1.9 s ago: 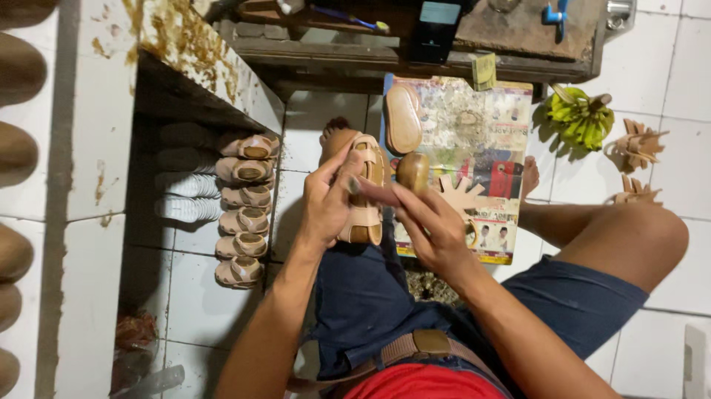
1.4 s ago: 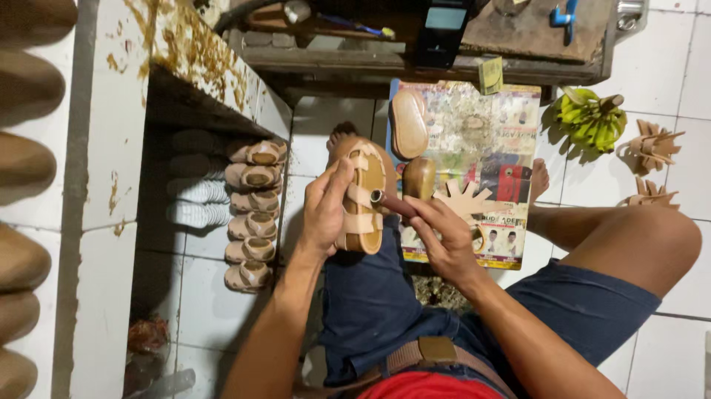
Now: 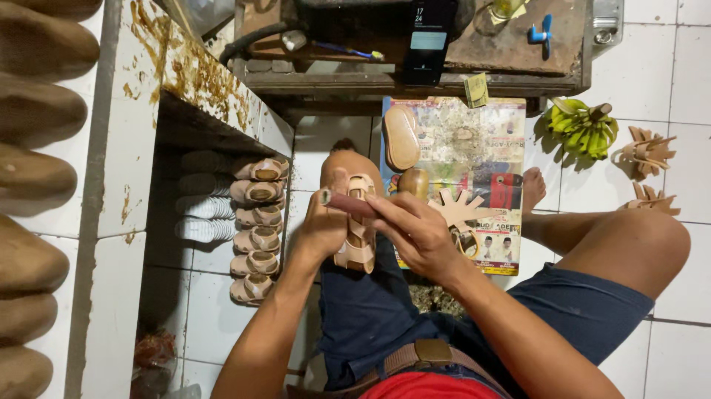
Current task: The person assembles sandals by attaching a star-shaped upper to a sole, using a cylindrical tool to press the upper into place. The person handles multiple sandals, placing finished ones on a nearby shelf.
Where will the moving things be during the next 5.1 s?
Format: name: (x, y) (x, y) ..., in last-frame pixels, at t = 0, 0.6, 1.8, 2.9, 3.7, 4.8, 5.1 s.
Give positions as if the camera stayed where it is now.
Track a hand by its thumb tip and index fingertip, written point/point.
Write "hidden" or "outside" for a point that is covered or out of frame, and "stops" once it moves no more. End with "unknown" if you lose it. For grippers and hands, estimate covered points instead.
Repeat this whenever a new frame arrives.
beige strappy sandal on a last: (357, 224) (360, 227) (357, 202) (368, 209) (363, 210) (367, 226) (370, 219)
maroon cylindrical tool: (352, 205) (398, 207) (400, 191) (389, 222) (409, 214) (421, 219) (411, 229)
left hand: (338, 172)/(363, 211) (350, 177)/(371, 207) (385, 244)/(378, 168) (387, 243)/(384, 188) (384, 239)/(378, 190) (381, 253)/(382, 197) (383, 246)/(382, 188)
right hand: (382, 227)/(377, 198) (409, 216)/(404, 189) (415, 211)/(413, 183) (413, 233)/(407, 210) (416, 222)/(413, 198) (427, 226)/(423, 200) (422, 236)/(417, 212)

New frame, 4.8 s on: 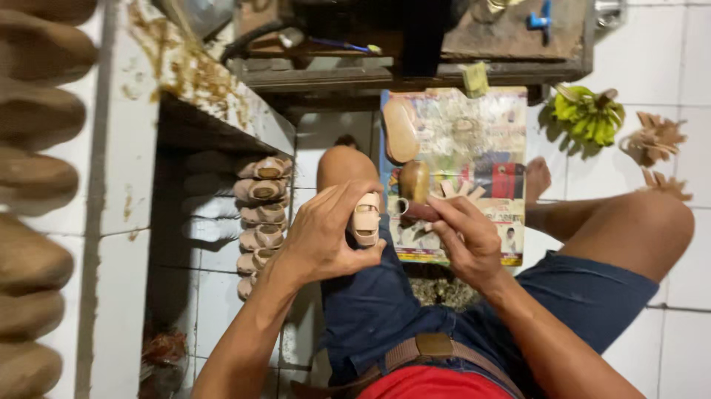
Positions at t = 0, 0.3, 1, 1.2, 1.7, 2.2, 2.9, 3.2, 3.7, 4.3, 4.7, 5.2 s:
beige strappy sandal on a last: (366, 218) (368, 212) (365, 205) (388, 203) (370, 205) (377, 222) (375, 222) (373, 218) (345, 208) (352, 203) stops
maroon cylindrical tool: (420, 211) (411, 221) (424, 196) (422, 164) (399, 241) (424, 241) (423, 253) (394, 270) (415, 223) (386, 235) (388, 235) (399, 207)
left hand: (380, 245)/(379, 189) (382, 239)/(379, 180) (385, 232)/(380, 169) (460, 283)/(463, 217) (359, 189)/(374, 186) (361, 189)/(379, 192) (362, 194)/(379, 194) (357, 196)/(376, 199) (332, 187)/(319, 175) (343, 183)/(324, 163) (342, 185)/(324, 162) (342, 184)/(333, 160)
right hand: (427, 218)/(421, 191) (422, 228)/(416, 204) (426, 212)/(419, 190) (427, 197)/(420, 182) (418, 251)/(412, 226) (439, 248)/(431, 227) (437, 255)/(431, 235) (425, 272)/(420, 256) (430, 238)/(424, 212) (409, 241)/(398, 220) (405, 240)/(393, 219) (411, 215)/(397, 194)

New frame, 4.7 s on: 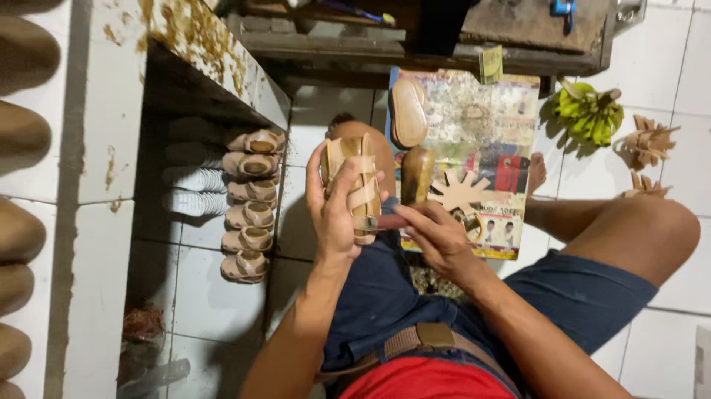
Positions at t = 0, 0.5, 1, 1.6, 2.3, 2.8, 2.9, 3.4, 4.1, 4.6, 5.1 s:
beige strappy sandal on a last: (358, 186) (359, 191) (362, 189) (360, 194) (359, 200) (398, 216) (401, 222) (386, 203) (238, 195) hidden hidden
maroon cylindrical tool: (391, 222) (404, 193) (371, 204) (404, 179) (429, 175) (480, 222) (477, 254) (459, 261) (532, 154) (511, 141) (511, 141)
left hand: (349, 165)/(328, 140) (349, 165)/(339, 138) (351, 165)/(342, 140) (352, 170)/(343, 143) (354, 178)/(347, 150) (320, 189)/(368, 157) (324, 181)/(394, 156) (383, 220)/(370, 181) (237, 171)/(222, 180) (234, 136)/(215, 131) outside
right hand: (407, 228)/(398, 206) (416, 203)/(404, 179) (410, 214)/(400, 190) (417, 192)/(412, 168) (440, 191)/(434, 168) (431, 258)/(441, 212) (423, 260)/(444, 218) (460, 237)/(455, 209) (527, 161)/(533, 147) (444, 160)/(457, 147) (402, 189)/(414, 169)

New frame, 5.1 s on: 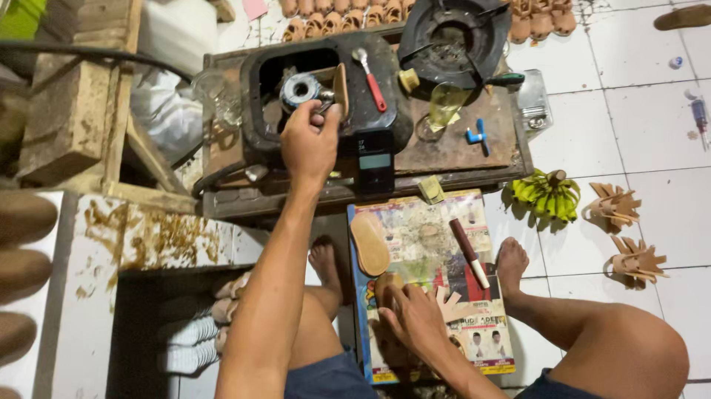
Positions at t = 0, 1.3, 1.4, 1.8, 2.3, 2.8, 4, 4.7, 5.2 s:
wooden shoe last: (388, 290) (388, 290) (388, 290) (388, 290) (388, 290) (387, 299) (434, 390) (340, 348) (407, 370)
tan insole: (341, 91) (315, 198) (311, 197) (313, 193) (317, 191) (326, 249) (401, 297) (340, 314) (389, 295)
tan insole: (370, 243) (426, 251) (430, 217) (346, 83) (339, 103) stops
left hand: (340, 100)/(321, 95) (305, 216)/(309, 214) (303, 215)/(308, 213) (308, 210)/(308, 202) (304, 204)/(309, 198) (318, 267)/(304, 244) outside/(402, 321) (347, 350)/(318, 297) outside/(379, 313)
right hand: (382, 311)/(390, 288) (453, 228)/(449, 219) (453, 220)/(445, 213) (346, 97)/(354, 70) (340, 154)/(362, 128) (388, 301)/(398, 299) (452, 393)/(475, 365) (445, 356)/(453, 342) outside/(450, 355)

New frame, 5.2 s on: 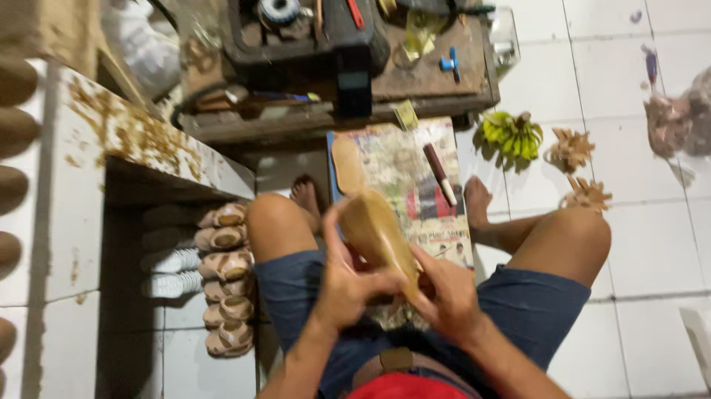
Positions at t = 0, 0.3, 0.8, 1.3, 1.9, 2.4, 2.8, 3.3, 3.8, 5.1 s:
wooden shoe last: (378, 238) (402, 259) (351, 228) (405, 262) (419, 349) (411, 392) (412, 348) (410, 340) (413, 346) (414, 349)
star-shaped beige sandal upper: (429, 248) (427, 238) (422, 220) (381, 225) (400, 283) (405, 348) (412, 383) (401, 375) (411, 371) (409, 376)
tan insole: (364, 197) (387, 207) hidden hidden hidden hidden hidden hidden hidden hidden
left hand: (400, 278)/(354, 202) (433, 313)/(386, 210) (368, 242)/(337, 205) (404, 279)/(405, 263) (420, 340)/(408, 269) outside/(422, 349) outside/(419, 344) outside/(408, 347) (407, 383)/(402, 346) (407, 384)/(403, 349)
right hand: (403, 285)/(417, 243) (415, 292)/(438, 257) (449, 275)/(450, 273) (402, 279)/(419, 278) (421, 294)/(424, 288) (423, 355)/(431, 353) (429, 394)/(440, 380) (417, 380)/(412, 354) (428, 384)/(414, 351) (424, 387)/(408, 351)

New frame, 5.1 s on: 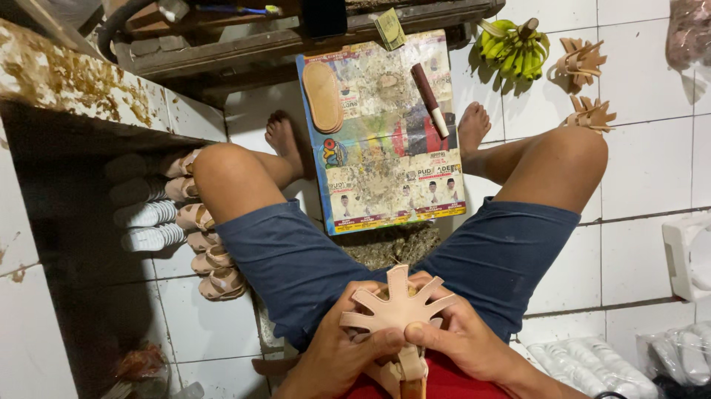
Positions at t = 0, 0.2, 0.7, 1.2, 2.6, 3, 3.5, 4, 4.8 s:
wooden shoe last: (400, 297) (397, 301) (375, 351) (401, 299) (396, 301) (386, 309) (378, 362) (364, 380) (407, 299)
star-shaped beige sandal upper: (398, 314) (390, 321) (349, 329) (393, 320) (393, 319) (378, 328) (348, 336) (340, 353) (395, 321)
left hand: (393, 332)/(389, 296) (387, 343)/(377, 297) (344, 348)/(348, 299) (392, 343)/(381, 296) (396, 350)/(385, 301) (379, 357)/(371, 307) (347, 355)/(343, 303) (330, 370)/(330, 316) (386, 349)/(379, 298)
right hand: (411, 331)/(396, 295) (405, 333)/(396, 295) (398, 324)/(388, 329) (412, 343)/(404, 282) (412, 337)/(392, 298) (410, 340)/(399, 318) (397, 329)/(394, 335) (385, 345)/(378, 345) (411, 347)/(388, 279)

